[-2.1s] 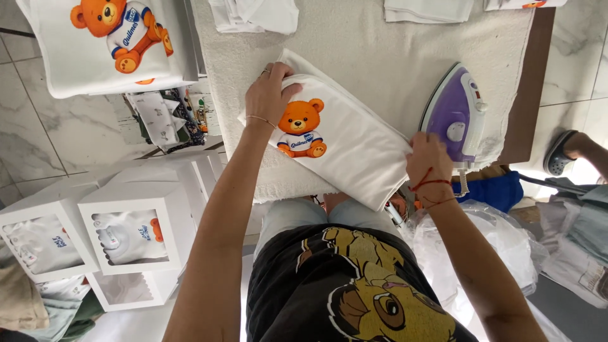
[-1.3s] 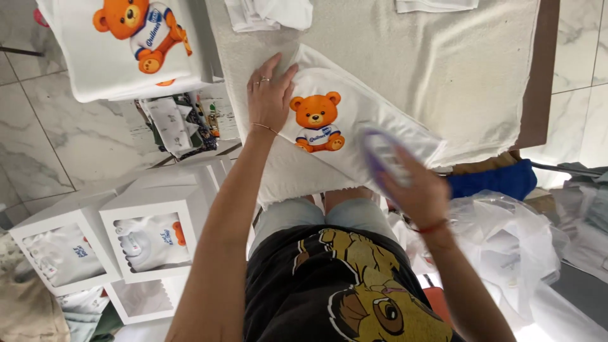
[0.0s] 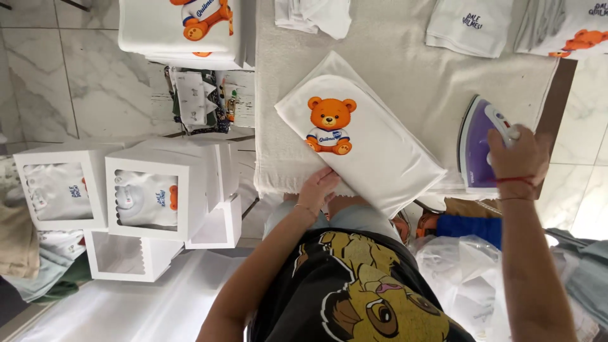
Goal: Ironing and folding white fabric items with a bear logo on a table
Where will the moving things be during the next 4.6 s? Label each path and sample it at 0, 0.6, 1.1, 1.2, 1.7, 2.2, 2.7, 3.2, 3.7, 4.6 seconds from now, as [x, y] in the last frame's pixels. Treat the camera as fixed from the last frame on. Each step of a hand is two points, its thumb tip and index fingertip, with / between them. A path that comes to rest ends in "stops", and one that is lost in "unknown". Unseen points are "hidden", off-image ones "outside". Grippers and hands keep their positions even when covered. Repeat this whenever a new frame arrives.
purple and white iron: [489, 143] [503, 141] [503, 141] [503, 141] [503, 141] [503, 141] [493, 138] [311, 118] [393, 157] [425, 139]
white cloth with bear logo: [356, 133] [353, 137] [336, 107] [339, 131] [342, 130] [341, 131] [342, 129] [342, 129] [342, 129] outside
left hand: [339, 178]/[334, 169] [345, 145]/[340, 143] [316, 147]/[310, 161] [319, 166]/[309, 171] [317, 136]/[303, 132] [337, 140]/[325, 114] [326, 105]/[326, 81] [304, 161]/[300, 171] [314, 171]/[301, 172] outside
right hand: [496, 133]/[508, 132] [382, 119]/[389, 122] [379, 156]/[392, 128] [372, 173]/[382, 151] [375, 164]/[388, 142] [359, 133]/[365, 105] [497, 137]/[526, 128] [293, 126]/[298, 100] [379, 153]/[395, 134] [427, 130]/[444, 118]

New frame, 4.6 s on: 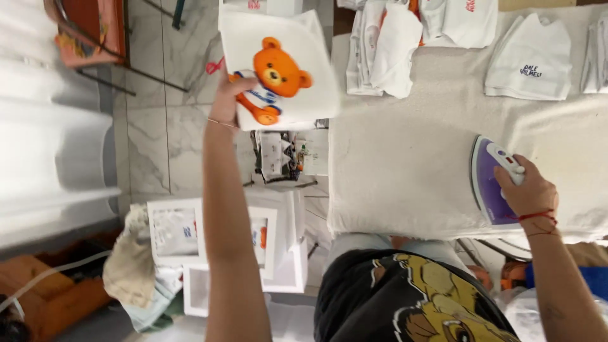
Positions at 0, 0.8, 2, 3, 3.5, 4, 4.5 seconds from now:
purple and white iron: [497, 179] [532, 215] stops
white cloth with bear logo: [277, 71] [268, 83] stops
white cloth with bear logo: hidden hidden outside [441, 223] [415, 202] [464, 170] [510, 164]
left hand: [260, 84]/[251, 53] [414, 199]/[434, 190] outside [392, 234]/[404, 240] [233, 225]/[197, 196] [260, 179]/[262, 172] [332, 169]/[329, 170]
right hand: [499, 170]/[515, 158] [472, 258]/[471, 257] outside [520, 302]/[596, 201] outside unknown

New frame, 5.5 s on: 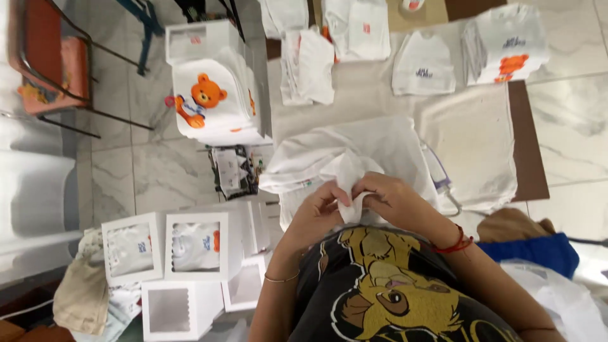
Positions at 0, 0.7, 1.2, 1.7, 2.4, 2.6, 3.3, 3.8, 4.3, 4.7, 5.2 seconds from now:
purple and white iron: [437, 173] [437, 173] [437, 173] [437, 173] [437, 173] [437, 173] [437, 173] [418, 157] [464, 144] stops
white cloth with bear logo: [347, 166] [341, 163] [322, 178] [276, 267] [299, 255] [295, 244] [322, 193] [338, 144] [340, 153] [340, 151] [355, 162]
left hand: [352, 209]/[347, 198] [346, 202]/[357, 190] [312, 193]/[305, 190] [302, 234]/[299, 229] [231, 323]/[240, 332] [218, 303]/[212, 310] [213, 173]/[210, 177] [294, 157]/[286, 145] [285, 213]/[278, 214] [282, 213]/[278, 216] [303, 227]/[304, 226]
right hand: [361, 196]/[354, 198] [356, 188]/[344, 167] [346, 177]/[324, 179] outside [363, 198]/[361, 196] [356, 199]/[354, 199] [444, 171]/[450, 171] [415, 149]/[430, 135] [456, 154]/[467, 149] [398, 193]/[408, 200] [426, 202]/[437, 193]

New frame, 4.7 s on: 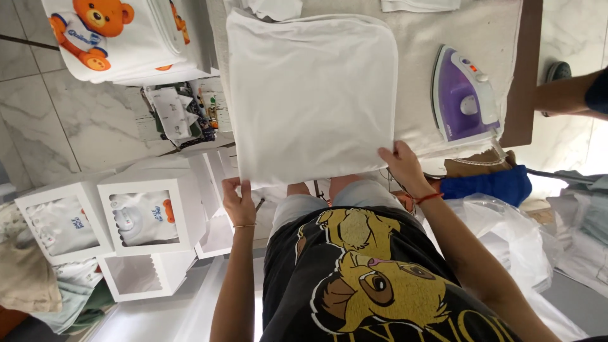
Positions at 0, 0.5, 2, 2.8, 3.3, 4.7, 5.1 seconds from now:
purple and white iron: [465, 97] [465, 97] [372, 89] [366, 95] [364, 93] [274, 58] [394, 77]
white cloth with bear logo: [313, 100] [331, 114] [317, 107] [320, 105] [321, 104] [302, 100] [298, 98]
left hand: [246, 180]/[242, 183] [272, 193]/[273, 192] [269, 68]/[245, 57] [336, 32]/[331, 21] [345, 24]/[344, 27] [242, 40]/[241, 38] [238, 34]/[238, 34]
right hand: [379, 151]/[389, 157] [409, 163]/[422, 151] [362, 96]/[369, 73] [364, 102]/[367, 76] [363, 102]/[361, 74] [273, 60]/[267, 36] [386, 72]/[399, 52]

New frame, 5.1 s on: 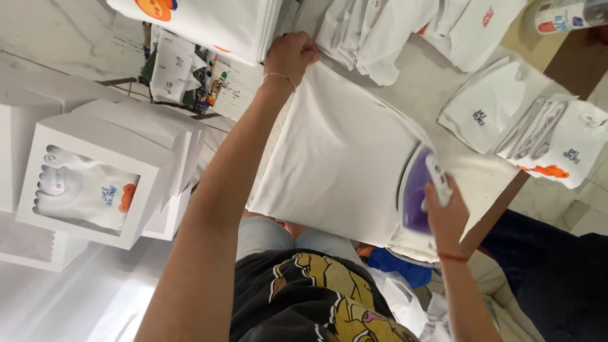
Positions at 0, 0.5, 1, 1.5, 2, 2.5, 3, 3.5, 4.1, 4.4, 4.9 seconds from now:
purple and white iron: [425, 188] [378, 144] [316, 213] [301, 221] [424, 192] [421, 198] [422, 193] [422, 192] [422, 170] [418, 160] [345, 114]
white cloth with bear logo: [337, 157] [333, 155] [343, 151] [348, 156] [343, 161] [356, 164] [351, 160] [353, 161] [352, 162] [347, 164] [344, 160]
left hand: [313, 57]/[313, 56] [314, 53]/[311, 55] [317, 48]/[312, 53] [318, 49]/[313, 52] [311, 55]/[309, 53] [378, 120]/[394, 100] [385, 127]/[382, 121] [386, 117]/[389, 115] [401, 108]/[400, 102] [339, 82]/[335, 73] [299, 54]/[299, 55]
right hand: [426, 186]/[442, 173] [374, 153]/[388, 132] [307, 228]/[301, 210] [283, 239]/[277, 217] [431, 185]/[439, 176] [423, 193]/[443, 185] [425, 189]/[444, 181] [429, 190]/[443, 181] [429, 166]/[446, 157] [421, 159]/[434, 143] [344, 119]/[355, 94]

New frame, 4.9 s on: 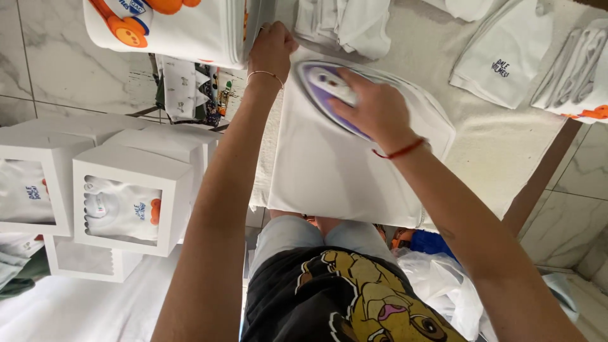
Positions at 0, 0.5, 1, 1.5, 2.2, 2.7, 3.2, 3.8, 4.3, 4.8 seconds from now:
purple and white iron: [337, 95] [420, 152] [393, 206] [485, 205] [485, 205] [485, 205] [485, 205] [485, 205] [474, 195] [381, 212]
white cloth with bear logo: [353, 143] [355, 140] [364, 150] [364, 150] [379, 176] [446, 187] [436, 147] [366, 131] [363, 127] [361, 122]
left hand: [286, 45]/[286, 46] [293, 42]/[290, 47] [288, 84]/[292, 65] [277, 219]/[265, 201] [280, 241]/[289, 226] [342, 233]/[362, 179] [272, 200]/[275, 198] [278, 216]/[270, 214] [285, 157]/[270, 154] [271, 131]/[264, 133]
right hand: [336, 100]/[343, 72] [417, 146]/[431, 132] [389, 214]/[403, 199] [477, 211]/[506, 208] [437, 250]/[440, 244] [600, 227]/outside [549, 226]/[563, 208] [424, 238]/[432, 227] [475, 197]/[498, 179] [362, 224]/[369, 199]

